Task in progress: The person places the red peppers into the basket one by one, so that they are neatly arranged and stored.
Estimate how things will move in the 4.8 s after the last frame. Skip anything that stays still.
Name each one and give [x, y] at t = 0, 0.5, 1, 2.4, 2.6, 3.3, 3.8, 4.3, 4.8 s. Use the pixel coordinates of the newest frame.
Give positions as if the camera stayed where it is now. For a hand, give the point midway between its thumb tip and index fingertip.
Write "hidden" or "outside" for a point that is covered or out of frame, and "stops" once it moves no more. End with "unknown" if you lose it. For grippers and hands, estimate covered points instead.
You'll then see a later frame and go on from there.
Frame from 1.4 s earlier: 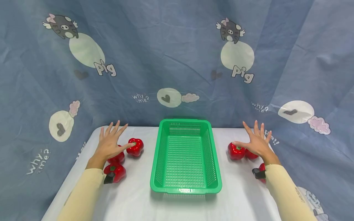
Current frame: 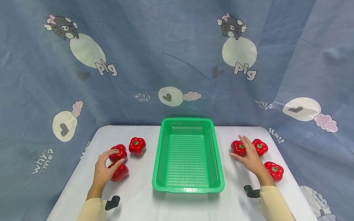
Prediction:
red bell pepper: [118, 172] [118, 172] [118, 172] [119, 170] [119, 171] [118, 170] [121, 169] [124, 164] [131, 155]
left hand: [116, 155] [116, 160] [117, 162] [118, 166] [118, 166] [118, 166] [120, 163] [125, 159] [132, 150]
right hand: [229, 144] [221, 149] [216, 155] [212, 160] stops

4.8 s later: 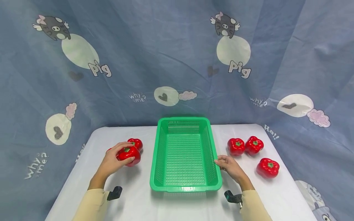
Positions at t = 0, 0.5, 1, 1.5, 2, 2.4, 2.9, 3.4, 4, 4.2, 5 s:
red bell pepper: [128, 156] [137, 146] [147, 137] [163, 131] [172, 127] [174, 130] [173, 132] [173, 133] [171, 134] stops
left hand: [129, 151] [138, 142] [148, 136] [163, 130] [172, 127] [173, 129] [172, 131] [172, 133] [170, 134] stops

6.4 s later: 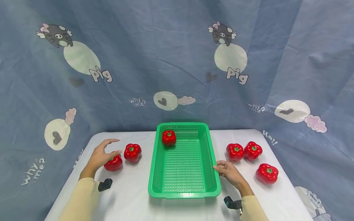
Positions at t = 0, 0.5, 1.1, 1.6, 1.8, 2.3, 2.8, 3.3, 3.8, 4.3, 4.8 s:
red bell pepper: [113, 161] [113, 161] [113, 161] [113, 161] [112, 161] [112, 159] [113, 154] [118, 149] [126, 147] [136, 146] [148, 144]
left hand: [116, 146] [115, 154] [115, 157] [114, 159] [114, 158] [113, 156] [114, 150] [118, 146] [127, 145] [138, 144] [149, 142]

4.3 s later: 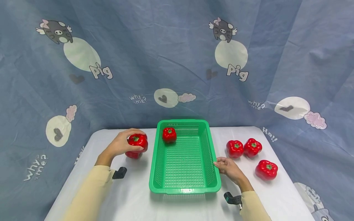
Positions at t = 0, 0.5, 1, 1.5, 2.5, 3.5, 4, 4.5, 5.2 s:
red bell pepper: [137, 143] [149, 141] [157, 141] [163, 141] [168, 143] [169, 147] stops
left hand: [139, 141] [150, 139] [159, 140] [164, 140] [169, 141] [171, 147] [170, 149] [170, 149] [162, 140]

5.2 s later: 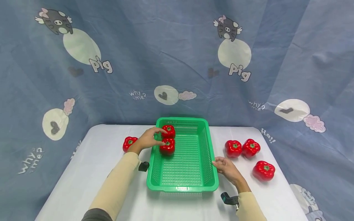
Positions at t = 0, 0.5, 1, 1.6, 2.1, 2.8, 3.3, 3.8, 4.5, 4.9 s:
left hand: [161, 138] [144, 136] [135, 139] [133, 143] [133, 144] [134, 144] [133, 142] [131, 143] [132, 142] [135, 138]

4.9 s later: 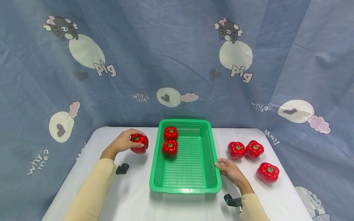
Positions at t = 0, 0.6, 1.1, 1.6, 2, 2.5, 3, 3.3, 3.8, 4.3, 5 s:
red bell pepper: [139, 143] [146, 143] [153, 146] [161, 152] [166, 156] [168, 160] [169, 163] [169, 164] [169, 165] [170, 169] [170, 169]
left hand: [138, 140] [146, 140] [155, 144] [163, 150] [167, 154] [169, 159] [170, 162] [171, 163] [170, 164] [170, 169] [170, 168]

